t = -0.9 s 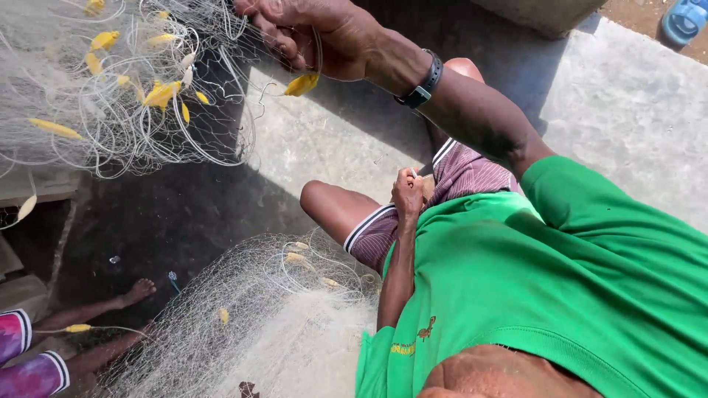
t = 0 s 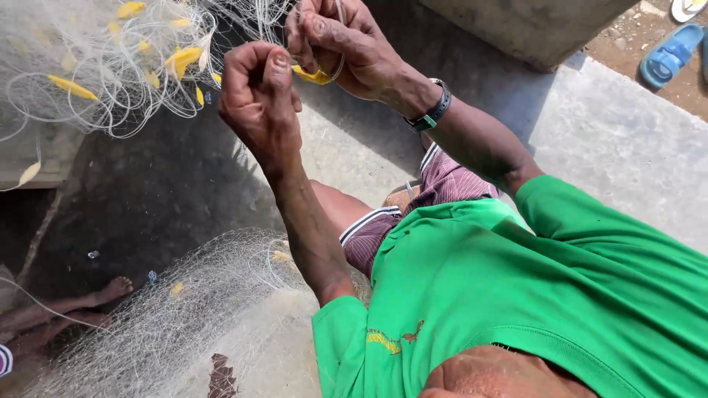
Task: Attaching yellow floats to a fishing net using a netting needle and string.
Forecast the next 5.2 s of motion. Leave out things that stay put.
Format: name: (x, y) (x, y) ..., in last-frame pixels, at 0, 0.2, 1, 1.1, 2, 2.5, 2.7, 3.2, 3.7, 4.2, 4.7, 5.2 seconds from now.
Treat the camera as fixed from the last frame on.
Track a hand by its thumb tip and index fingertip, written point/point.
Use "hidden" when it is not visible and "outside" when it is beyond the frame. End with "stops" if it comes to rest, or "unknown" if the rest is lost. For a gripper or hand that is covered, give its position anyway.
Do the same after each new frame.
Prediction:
yellow float on white cord: (313, 76) (305, 92) (318, 78) (320, 77) (331, 75) (344, 72) (351, 71) (340, 72) (347, 64) stops
white fishing net with floats: (127, 61) (119, 59) (126, 40) (125, 41) (133, 36) (145, 24) (150, 26) (151, 25) (158, 28) (158, 25) (156, 26) (153, 30)
left hand: (274, 52)/(278, 59) (247, 75)/(248, 75) (245, 57)/(249, 64) (260, 46)/(258, 41) (268, 52)/(274, 59) (322, 51)/(306, 44) (337, 44)/(321, 38) (292, 66)/(300, 78) (313, 53)/(315, 51) (317, 59)/(315, 49) (312, 49)/(313, 49) (301, 68)/(303, 70)
right hand: (310, 21)/(310, 51) (302, 18)/(299, 36) (326, 2)/(325, 29) (326, 5)/(318, 34) (345, 2)/(338, 24) (352, 7)/(343, 15) (349, 17)/(337, 22) (352, 7)/(338, 28) (349, 32)/(342, 33) (358, 12)/(342, 27) (352, 23)/(342, 26) (356, 14)/(348, 31)

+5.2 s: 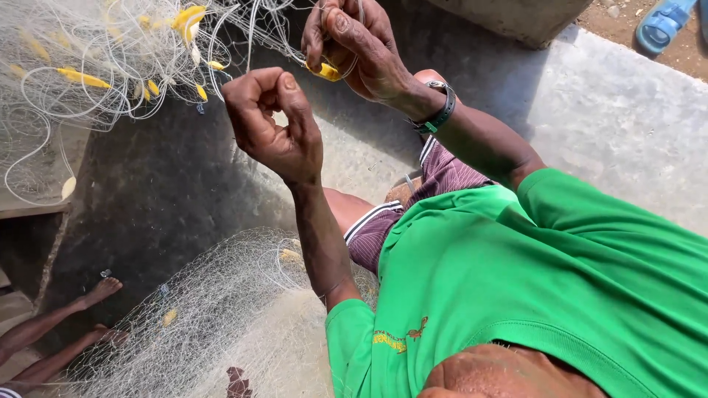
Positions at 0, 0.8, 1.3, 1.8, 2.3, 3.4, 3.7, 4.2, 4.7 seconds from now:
yellow float on white cord: (326, 72) (317, 90) (326, 91) (326, 88) (321, 99) (323, 94) (322, 96) (322, 100) (334, 72)
white fishing net with floats: (127, 57) (121, 58) (127, 45) (130, 40) (120, 47) (131, 48) (128, 50) (141, 60) (158, 70)
left hand: (281, 79)/(284, 80) (294, 67)/(282, 77) (294, 69)/(288, 77) (283, 70)/(276, 83) (287, 75)/(280, 87) (295, 83)/(294, 81) (294, 82)/(288, 78) (280, 95)/(287, 99) (413, 189)/(386, 187)
right hand: (332, 18)/(326, 36) (297, 18)/(289, 33) outside/(293, 24) outside/(317, 13) (299, 13)/(274, 43) (322, 61)/(318, 66) (319, 61)/(317, 67) (320, 54)/(324, 63) (365, 21)/(334, 58)

